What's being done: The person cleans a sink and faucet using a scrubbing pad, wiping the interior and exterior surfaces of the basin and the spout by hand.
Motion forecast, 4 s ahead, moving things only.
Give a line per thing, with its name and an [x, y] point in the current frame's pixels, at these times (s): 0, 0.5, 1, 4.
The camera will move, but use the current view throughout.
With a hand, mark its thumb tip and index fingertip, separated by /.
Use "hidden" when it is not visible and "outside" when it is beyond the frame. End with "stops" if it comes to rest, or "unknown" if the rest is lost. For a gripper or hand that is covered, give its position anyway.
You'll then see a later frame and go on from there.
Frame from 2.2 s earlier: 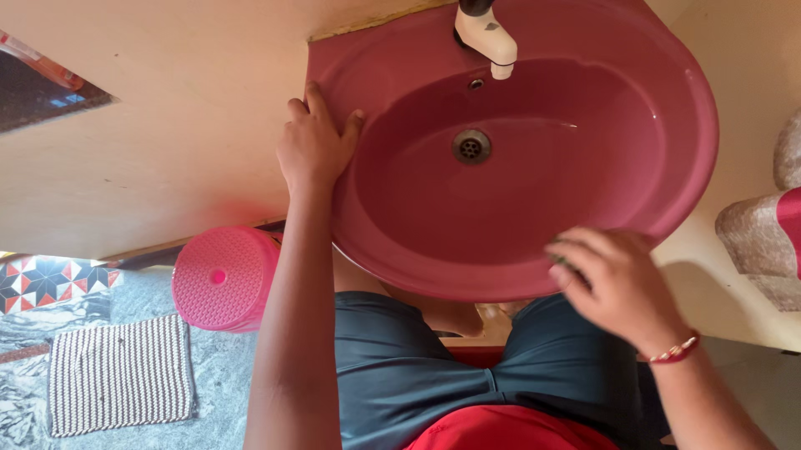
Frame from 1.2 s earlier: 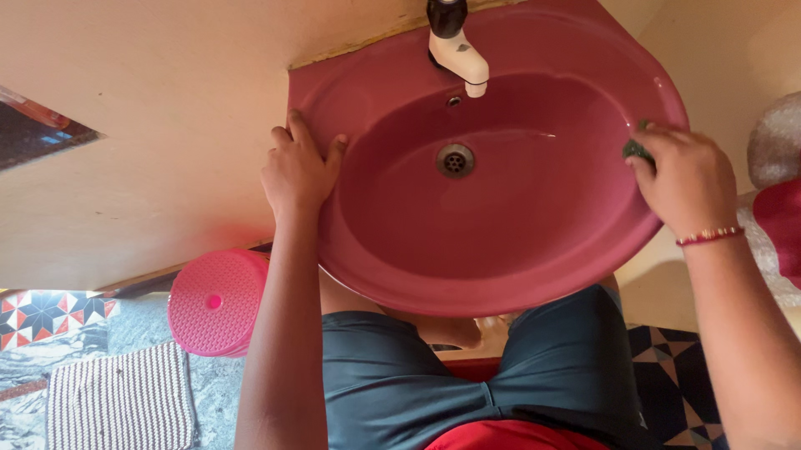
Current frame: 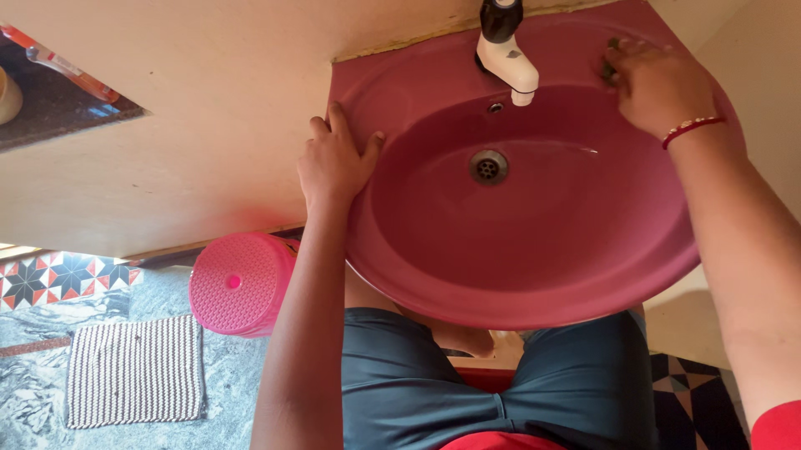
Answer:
dark green scrubbing pad: [609, 69] [686, 143] [557, 293] hidden
left hand: [380, 138]/[328, 104] [382, 139]/[329, 105] [378, 137]/[334, 107] outside
right hand: [627, 79]/[616, 68] [687, 151]/[685, 137] [569, 302]/[555, 280] [461, 14]/[452, 9]

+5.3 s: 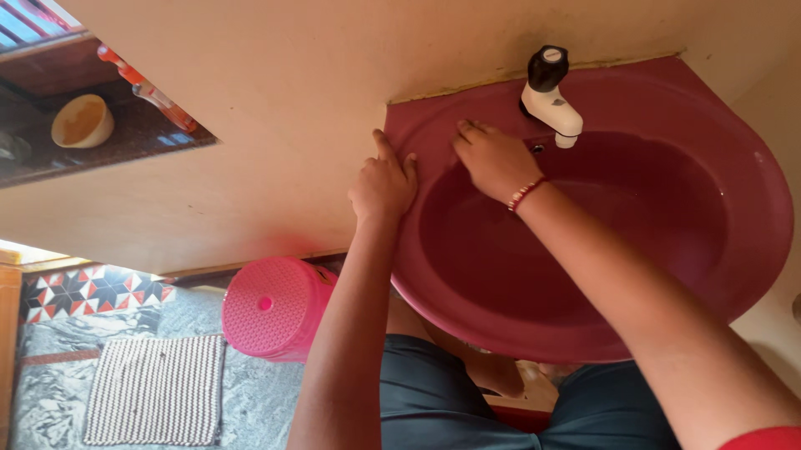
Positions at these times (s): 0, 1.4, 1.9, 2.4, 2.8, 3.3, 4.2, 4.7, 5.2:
dark green scrubbing pad: [464, 126] [624, 92] [665, 128] [699, 125] [735, 207] [743, 224] [665, 79] [670, 67] [733, 162]
right hand: [472, 151]/[461, 136] [609, 114]/[618, 88] [650, 166]/[665, 129] [654, 165]/[697, 122] [724, 215]/[732, 197] [736, 231]/[747, 218] [669, 91]/[668, 78] [673, 76]/[670, 70] [742, 178]/[741, 152]

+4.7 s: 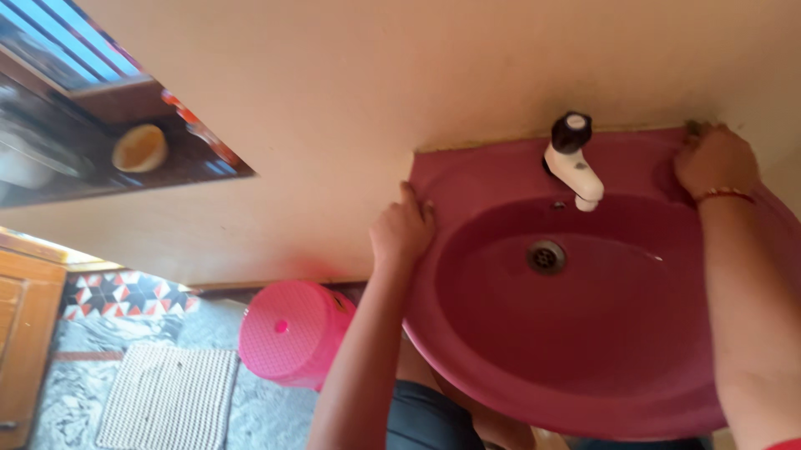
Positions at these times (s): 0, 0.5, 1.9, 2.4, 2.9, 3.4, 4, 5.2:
dark green scrubbing pad: [695, 130] [756, 232] [490, 371] [448, 350] [412, 283] [471, 174] [538, 191] [556, 214]
left hand: [430, 201]/[400, 180] [432, 203]/[403, 181] [427, 203]/[402, 189] [427, 203]/[402, 189] [413, 191]/[403, 187] [430, 200]/[400, 194] stops
right hand: [697, 139]/[695, 132] [765, 249]/[765, 222] [493, 386]/[482, 362] [469, 381]/[449, 352] [419, 293]/[418, 291] [471, 192]/[465, 178] [535, 207]/[538, 200] [561, 229]/[561, 217]

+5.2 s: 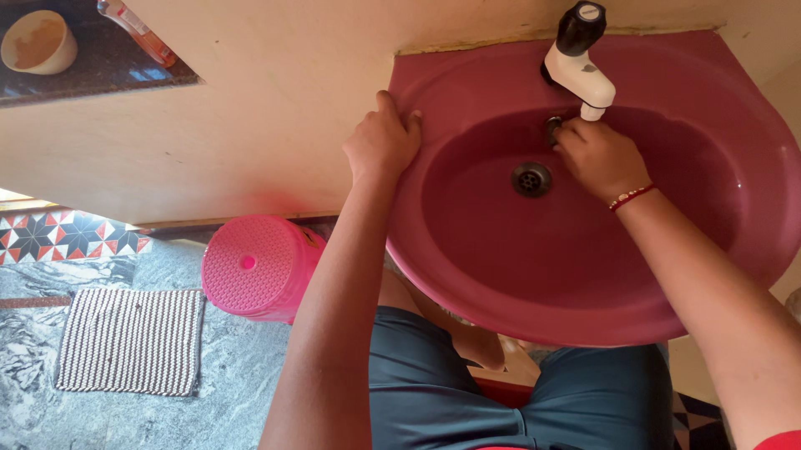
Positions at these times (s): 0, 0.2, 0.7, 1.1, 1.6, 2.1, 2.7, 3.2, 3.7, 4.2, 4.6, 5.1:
dark green scrubbing pad: [554, 131] [551, 130] [578, 134] [672, 176] [534, 299] [513, 295] [499, 287] [575, 302] [582, 311] [608, 305] [661, 299] [651, 306]
right hand: [559, 148]/[560, 134] [555, 145]/[558, 133] [585, 145]/[582, 132] [679, 185]/[675, 182] [546, 319]/[526, 290] [511, 349]/[519, 284] [493, 338]/[505, 280] [575, 320]/[576, 300] [592, 334]/[590, 314] [637, 332]/[623, 296] [655, 318]/[645, 286] [653, 325]/[638, 292]

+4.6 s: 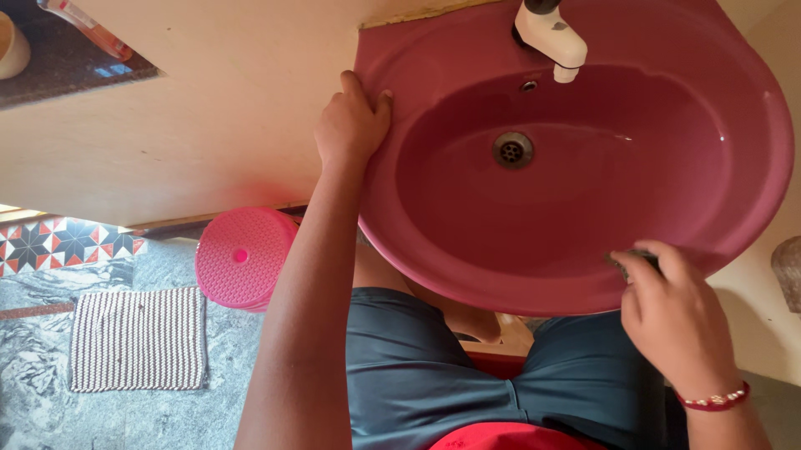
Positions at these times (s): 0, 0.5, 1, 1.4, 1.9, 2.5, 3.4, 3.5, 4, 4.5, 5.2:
dark green scrubbing pad: [636, 261] [627, 270] [592, 272] [657, 248] [673, 232] [673, 231] [683, 217] [692, 202] [712, 153] [710, 186] [705, 120]
right hand: [631, 281]/[619, 250] [629, 289]/[614, 256] [606, 296]/[582, 261] [682, 266]/[671, 242] [687, 248]/[687, 230] [681, 242]/[686, 236] [694, 224]/[696, 210] [704, 209]/[706, 196] [724, 164]/[731, 154] [716, 196]/[724, 187] [712, 134]/[724, 120]

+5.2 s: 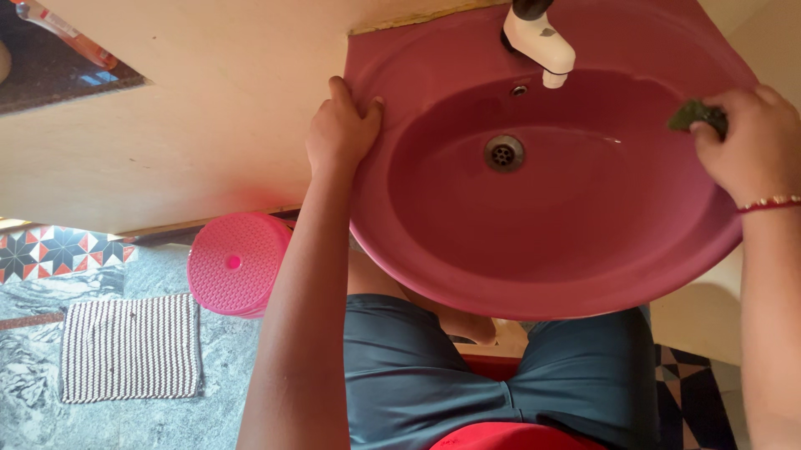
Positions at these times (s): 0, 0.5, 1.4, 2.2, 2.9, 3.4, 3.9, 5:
dark green scrubbing pad: [696, 117] [704, 151] [701, 122] [647, 73] [544, 136] [527, 204] [574, 269] [468, 269]
left hand: [379, 101]/[343, 91] [380, 99]/[345, 91] [381, 99]/[343, 92] [380, 100]/[341, 92] [409, 125]/[384, 76] [410, 120]/[383, 83] [412, 132]/[377, 71] [365, 113]/[358, 114]
right hand: [703, 131]/[715, 117] [717, 166]/[727, 160] [714, 137]/[721, 120] [655, 87]/[659, 77] [581, 137]/[565, 129] [533, 209]/[523, 203] [540, 278]/[557, 261] [480, 291]/[472, 272]

